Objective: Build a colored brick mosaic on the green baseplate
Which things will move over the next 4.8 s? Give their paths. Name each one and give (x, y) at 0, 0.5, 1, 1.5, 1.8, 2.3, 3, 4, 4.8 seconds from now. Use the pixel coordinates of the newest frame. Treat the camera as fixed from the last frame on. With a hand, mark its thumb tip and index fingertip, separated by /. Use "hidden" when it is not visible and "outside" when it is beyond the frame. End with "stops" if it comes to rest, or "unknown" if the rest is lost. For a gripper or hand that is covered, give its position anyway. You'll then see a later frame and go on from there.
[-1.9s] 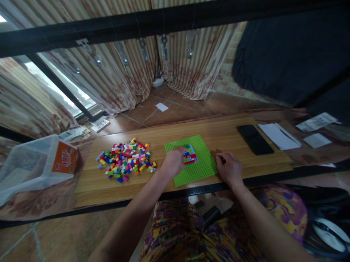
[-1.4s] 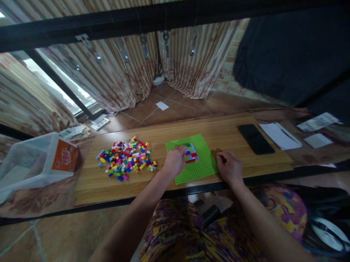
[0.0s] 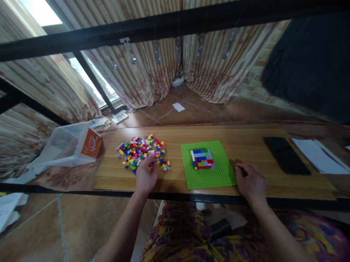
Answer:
small white brick: hidden hidden hidden (190, 159) (200, 159) (202, 159) (203, 159) (198, 157) (197, 160)
left hand: (156, 162)/(158, 157) (156, 149)/(161, 150) (158, 148)/(159, 150) (188, 161)/(194, 160) (197, 162)/(203, 162) (198, 160)/(205, 161) (198, 160)/(203, 161) (195, 159)/(200, 160) (202, 157)/(198, 157)

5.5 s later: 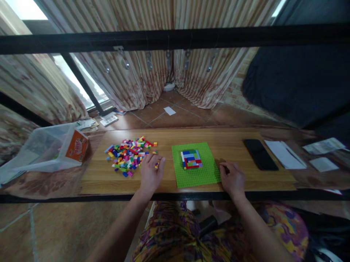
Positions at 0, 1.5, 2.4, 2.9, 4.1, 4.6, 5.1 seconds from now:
small yellow brick: hidden (153, 144) (161, 159) hidden hidden hidden hidden
small orange brick: hidden hidden hidden (164, 181) (183, 166) (183, 158) (182, 157)
left hand: (164, 158)/(163, 161) (103, 160)/(109, 156) (98, 163)/(99, 159) (164, 184)/(164, 183) (164, 179)/(164, 181) (160, 178)/(160, 181) (161, 177)/(160, 180)
right hand: (222, 165)/(220, 165) (154, 145)/(152, 143) (161, 158)/(163, 160) (165, 180)/(165, 185) (184, 165)/(183, 166) (183, 156)/(183, 157) (183, 156)/(184, 157)

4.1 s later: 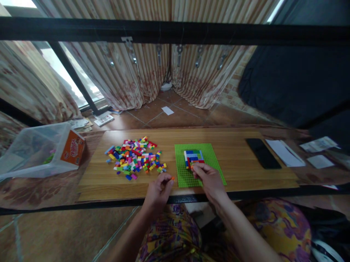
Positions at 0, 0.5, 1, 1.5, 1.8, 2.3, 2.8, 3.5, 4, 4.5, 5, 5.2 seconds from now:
small orange brick: (192, 167) (189, 159) (189, 158) (191, 157) (191, 157) hidden hidden hidden hidden hidden hidden hidden
small orange brick: (173, 178) (169, 177) (169, 176) (169, 176) (169, 177) (169, 177) (168, 176) (182, 166) (192, 160) (191, 160) hidden hidden
right hand: (194, 166)/(192, 167) (190, 156)/(189, 158) (190, 156)/(191, 158) (192, 155)/(192, 157) (192, 156)/(192, 157) (191, 156)/(192, 157) (171, 176)/(169, 174) (172, 177)/(169, 179) (193, 159)/(191, 161) stops

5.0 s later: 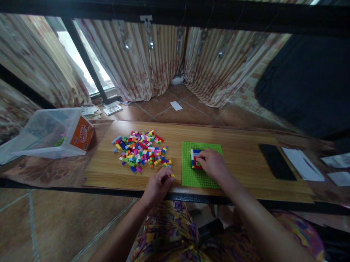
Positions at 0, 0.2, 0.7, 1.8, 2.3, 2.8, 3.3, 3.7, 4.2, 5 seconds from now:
small yellow brick: (173, 175) (173, 175) (173, 175) (155, 169) (162, 171) stops
left hand: (173, 178)/(173, 178) (173, 178)/(173, 178) (173, 178)/(173, 178) (155, 172)/(156, 168) (156, 171)/(158, 167) stops
right hand: (198, 158)/(198, 162) (198, 159)/(199, 160) (199, 156)/(199, 159) (176, 158)/(172, 160) (164, 155)/(161, 156) (200, 162)/(199, 162) (200, 161)/(196, 162) (198, 161)/(196, 161) (198, 161)/(196, 162) (198, 159)/(198, 160)

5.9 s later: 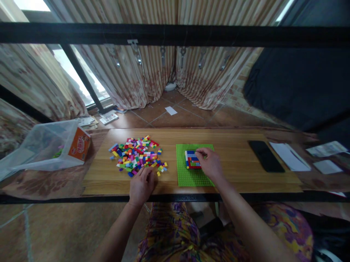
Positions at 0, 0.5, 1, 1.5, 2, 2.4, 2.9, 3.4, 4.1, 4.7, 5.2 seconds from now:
lime green brick: hidden hidden hidden hidden hidden hidden (124, 169) (189, 192) (189, 173) (182, 155) (183, 154)
left hand: (153, 173)/(154, 171) (153, 173)/(154, 171) (153, 173)/(154, 171) (152, 175)/(154, 173) (127, 183)/(129, 178) (121, 172)/(124, 164) (125, 172)/(125, 170) (188, 194)/(190, 193) (188, 174)/(188, 174) (183, 160)/(180, 147) (185, 160)/(181, 147)
right hand: (196, 153)/(195, 153) (187, 161)/(194, 148) (188, 161)/(193, 148) (185, 161)/(194, 151) (216, 176)/(221, 167) (215, 179)/(218, 171) (215, 178)/(218, 171) (191, 199)/(185, 188) (193, 177)/(188, 172) (190, 152)/(187, 150) (190, 153)/(187, 152)

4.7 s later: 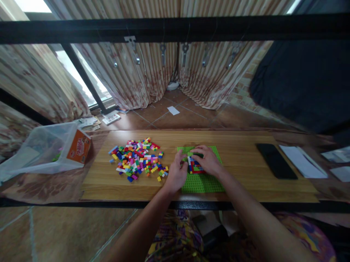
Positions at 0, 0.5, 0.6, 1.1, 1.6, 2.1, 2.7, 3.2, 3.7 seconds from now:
left hand: (186, 163)/(183, 150) (187, 164)/(183, 150) (188, 164)/(184, 149) (189, 167)/(189, 154) (189, 168)/(190, 157) (130, 178)/(122, 170) (134, 173)/(129, 164) (175, 173)/(174, 166) (196, 178)/(196, 178)
right hand: (193, 155)/(190, 153) (193, 157)/(189, 155) (192, 156)/(189, 155) (192, 157)/(189, 155) (192, 157)/(189, 156) (208, 160)/(206, 157) (212, 176)/(208, 174) (200, 180)/(194, 174) (198, 182)/(191, 174)

